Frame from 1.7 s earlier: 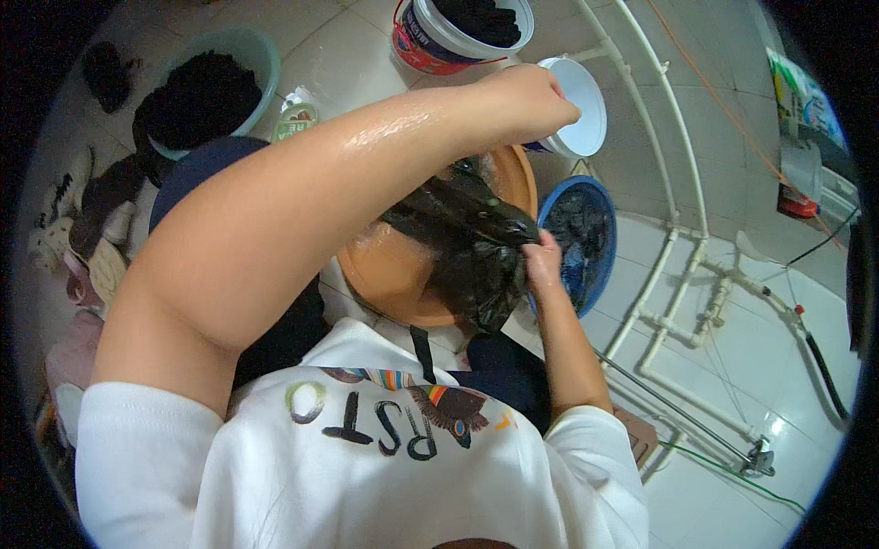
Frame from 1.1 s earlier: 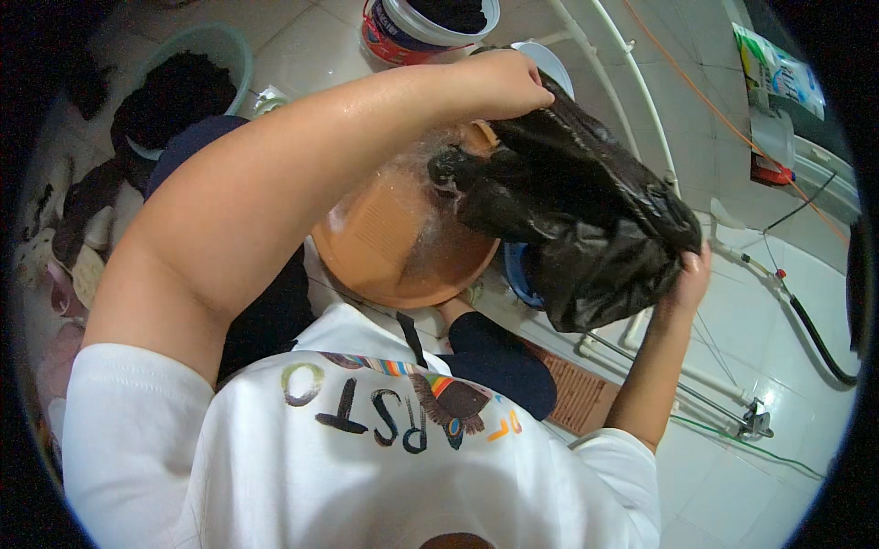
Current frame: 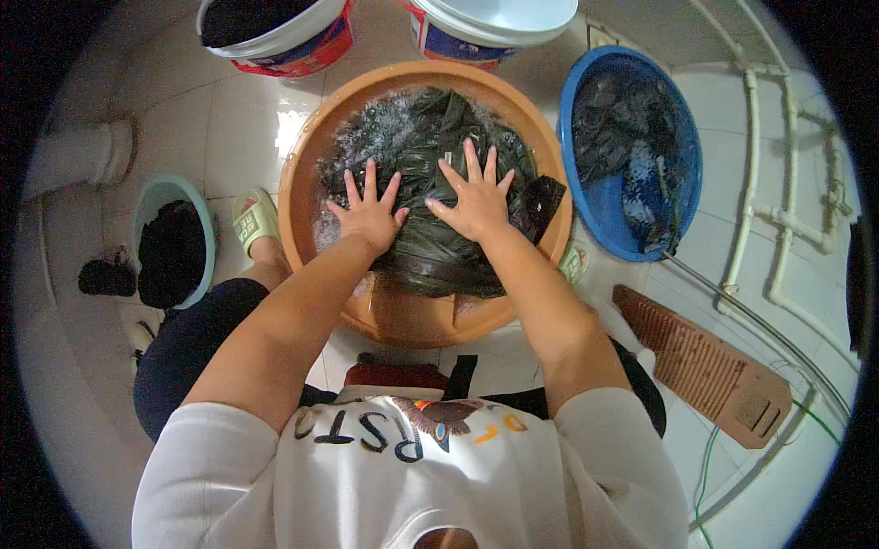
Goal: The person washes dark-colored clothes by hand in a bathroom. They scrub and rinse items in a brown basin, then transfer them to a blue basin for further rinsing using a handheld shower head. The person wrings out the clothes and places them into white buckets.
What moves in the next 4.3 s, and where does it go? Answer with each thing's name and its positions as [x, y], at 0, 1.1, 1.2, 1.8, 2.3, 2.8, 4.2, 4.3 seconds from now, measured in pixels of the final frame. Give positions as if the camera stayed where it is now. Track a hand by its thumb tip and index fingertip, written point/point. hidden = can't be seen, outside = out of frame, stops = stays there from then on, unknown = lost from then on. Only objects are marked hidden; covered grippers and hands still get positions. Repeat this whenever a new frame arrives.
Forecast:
dark green garment: [437, 192] [440, 194] [433, 186] [430, 224] [439, 209] [426, 227] [446, 197] [448, 198]
left hand: [405, 210]/[396, 176] [436, 143]/[430, 106] [417, 167]/[416, 142] [404, 197]/[393, 185] [422, 166]/[416, 179] [417, 244]/[419, 211] [364, 202]/[367, 185] [366, 202]/[369, 184]
right hand: [432, 203]/[445, 162] [397, 250]/[408, 237] [412, 224]/[419, 213] [470, 174]/[476, 165] [474, 169]/[477, 180] [456, 247]/[484, 214] [520, 193]/[506, 201] [524, 199]/[513, 208]

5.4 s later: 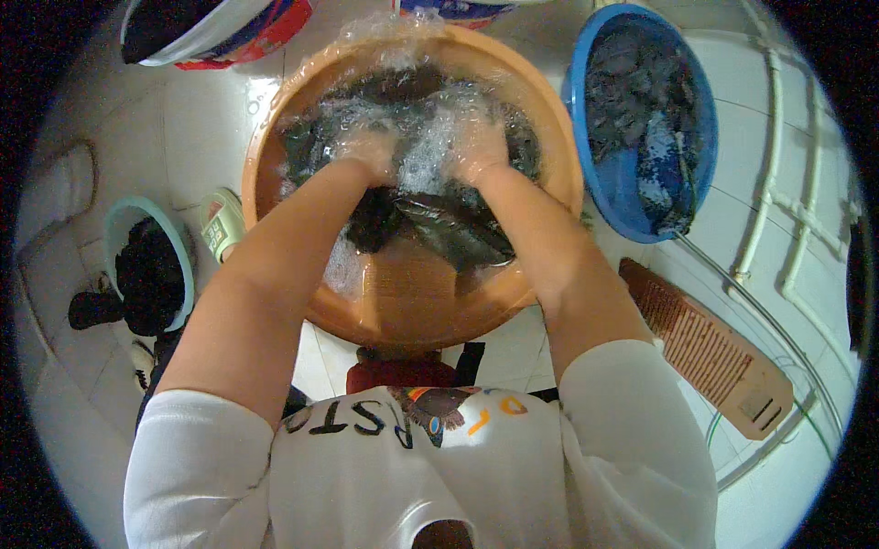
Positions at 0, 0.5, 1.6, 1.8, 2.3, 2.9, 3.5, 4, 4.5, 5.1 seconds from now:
dark green garment: [419, 178] [420, 235] outside [557, 489] outside outside [459, 538] [491, 504] outside outside
left hand: [386, 175]/[390, 147] [399, 277]/[388, 191] [331, 203]/[355, 115] [212, 196]/[302, 83] unknown
right hand: [448, 156]/[448, 118] [445, 234]/[450, 213] [794, 453]/[817, 426] [706, 241]/[673, 206] [434, 260]/[484, 194] [646, 311]/[643, 101] [522, 251]/[520, 114] [438, 231]/[528, 174] [617, 175]/[645, 88] [715, 201]/[685, 139]

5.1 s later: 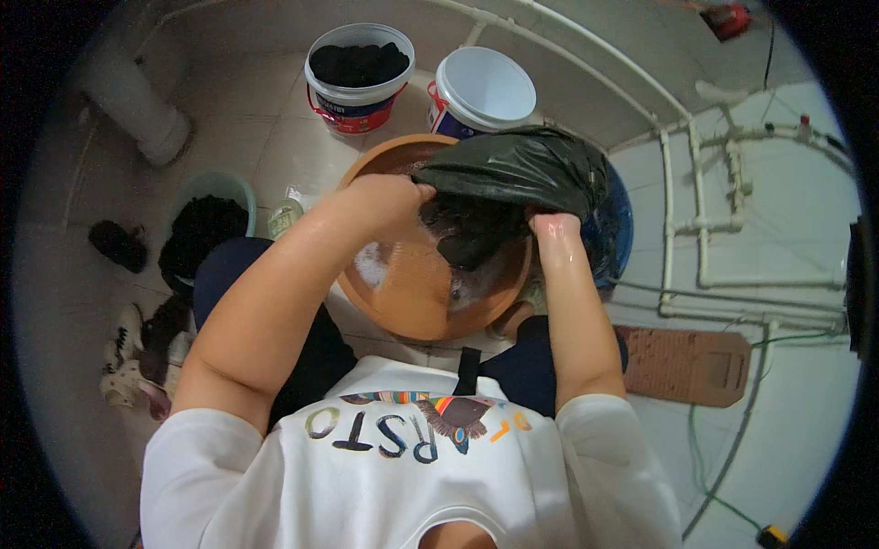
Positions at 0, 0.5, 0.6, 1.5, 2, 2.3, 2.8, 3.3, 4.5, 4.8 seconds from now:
dark green garment: [508, 181] [537, 101] [529, 92] [491, 138] [491, 101] [498, 83] [501, 97] stops
brown wash basin: [429, 240] [429, 240] [429, 240] [429, 240] [429, 240] [429, 240] [432, 229] [428, 237] [450, 220] [441, 238]
left hand: [424, 245]/[423, 201] [450, 265]/[452, 214] [450, 266]/[455, 211] [442, 239]/[444, 194] [455, 231]/[456, 193] [448, 229]/[453, 190] [399, 170]/[411, 143] [389, 180]/[397, 155] [388, 180]/[384, 149] [387, 190]/[386, 154]
right hand: [572, 168]/[557, 154] [621, 49]/[606, 37] [608, 43]/[594, 33] [473, 180]/[488, 191] [513, 102]/[505, 102] [526, 68]/[521, 77] [396, 325]/[386, 303] [411, 323]/[392, 299] [504, 250]/[501, 231] [490, 233]/[497, 223]

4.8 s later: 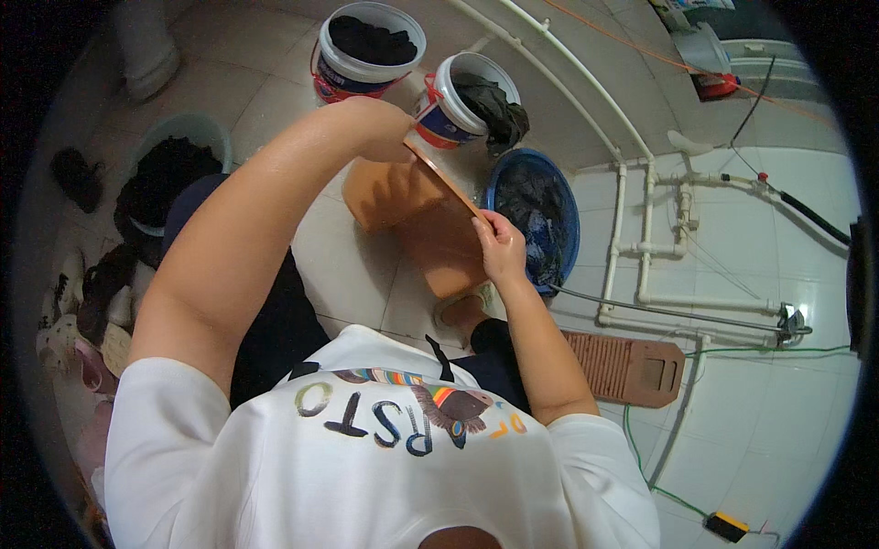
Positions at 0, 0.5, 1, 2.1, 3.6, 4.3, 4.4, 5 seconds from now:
brown wash basin: [423, 220] [450, 192] [459, 194] [431, 226] [589, 202] [582, 202] [581, 200] [597, 203]
blue basin: [533, 220] [533, 220] [533, 220] [533, 220] hidden hidden hidden [482, 226]
left hand: [403, 160]/[404, 127] [402, 158]/[403, 129] [405, 158]/[400, 137] [358, 169]/[353, 175] [503, 233]/[495, 233] [482, 213]/[473, 215] [481, 215]/[472, 217] [427, 213]/[417, 218]
right hand: [477, 221]/[482, 214] [537, 194]/[532, 195] [548, 193]/[542, 202] [493, 263]/[513, 242] [602, 268]/[598, 258] [603, 261]/[596, 248] [603, 259]/[597, 247] [626, 261]/[623, 256]

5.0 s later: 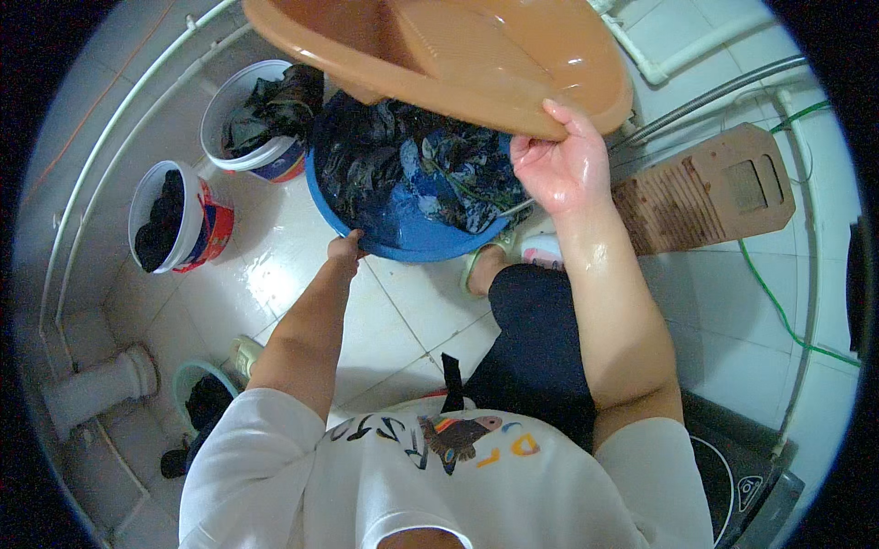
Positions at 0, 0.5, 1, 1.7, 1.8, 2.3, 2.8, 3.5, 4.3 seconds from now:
brown wash basin: [446, 55] [434, 70] [455, 103] [432, 92] [432, 92] [432, 92] [431, 93] [437, 90] [448, 85]
blue basin: [419, 172] [375, 235] [367, 260] stops
metal shower hose: [673, 117] [673, 117] [673, 117] [600, 169] [615, 166] [626, 144] [587, 90] [668, 133] [686, 151]
left hand: [360, 228]/[361, 237] [320, 314]/[321, 320] [316, 345]/[316, 350] [296, 339]/[285, 343] [290, 321]/[274, 321] [372, 213]/[364, 210] [384, 236]/[381, 235] [297, 347]/[296, 356] [337, 270]/[330, 260]
right hand: [552, 100]/[545, 92] [506, 116]/[505, 110] [516, 141]/[501, 143] [510, 202]/[517, 189] [521, 169]/[529, 160] [483, 128]/[485, 128] [449, 156]/[449, 152] [487, 82]/[486, 74] [528, 85]/[527, 73]

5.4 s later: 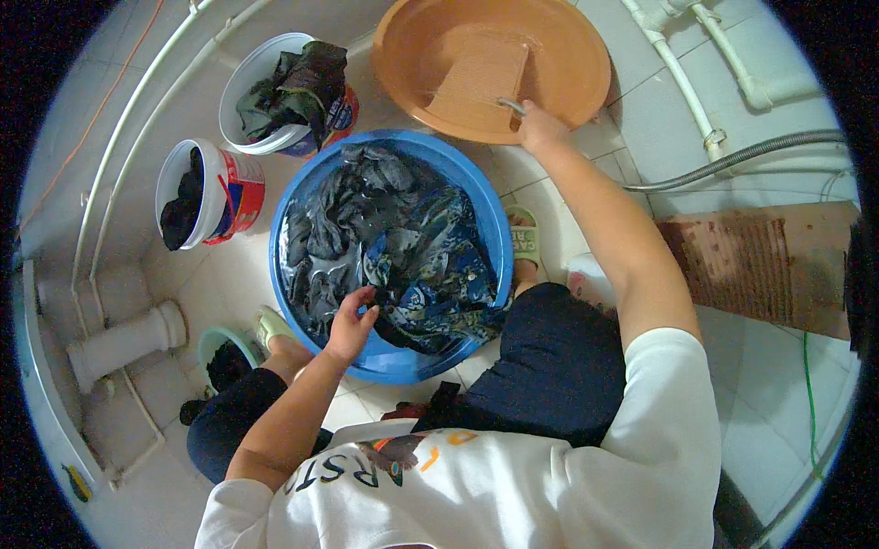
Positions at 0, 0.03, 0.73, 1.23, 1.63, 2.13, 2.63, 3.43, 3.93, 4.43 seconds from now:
brown wash basin: [492, 66] [491, 66] [486, 81] [489, 91] [517, 125] [520, 124] [520, 124] [521, 119] [504, 112] [504, 112]
blue basin: [391, 257] [391, 257] [391, 257] [391, 261] [384, 273] [377, 268] [377, 268] [377, 279] [368, 267] [367, 273]
metal shower hose: [687, 178] [683, 177] [638, 168] [618, 134] [691, 188] [694, 199] [685, 152] [680, 189] stops
blue patterned garment: [433, 274] [433, 274] [433, 274] [433, 274] [433, 274] [433, 274] [433, 274] [433, 274] [433, 274] [412, 286]
left hand: [376, 310]/[370, 290] [375, 312]/[369, 292] [454, 168]/[443, 133] [369, 160]/[362, 141] [331, 179]/[321, 157] [331, 247]/[321, 222] [351, 310]/[330, 281] [298, 343]/[291, 345] [271, 290]/[251, 282] [167, 340]/[180, 315]
right hand: [522, 119]/[528, 103] [523, 118]/[531, 103] [533, 139]/[533, 123] [529, 156]/[521, 131] [603, 183]/[601, 173] [610, 125]/[616, 110] [587, 154]/[594, 141] [516, 218]/[504, 187] [426, 270]/[392, 249] [386, 271]/[395, 241]

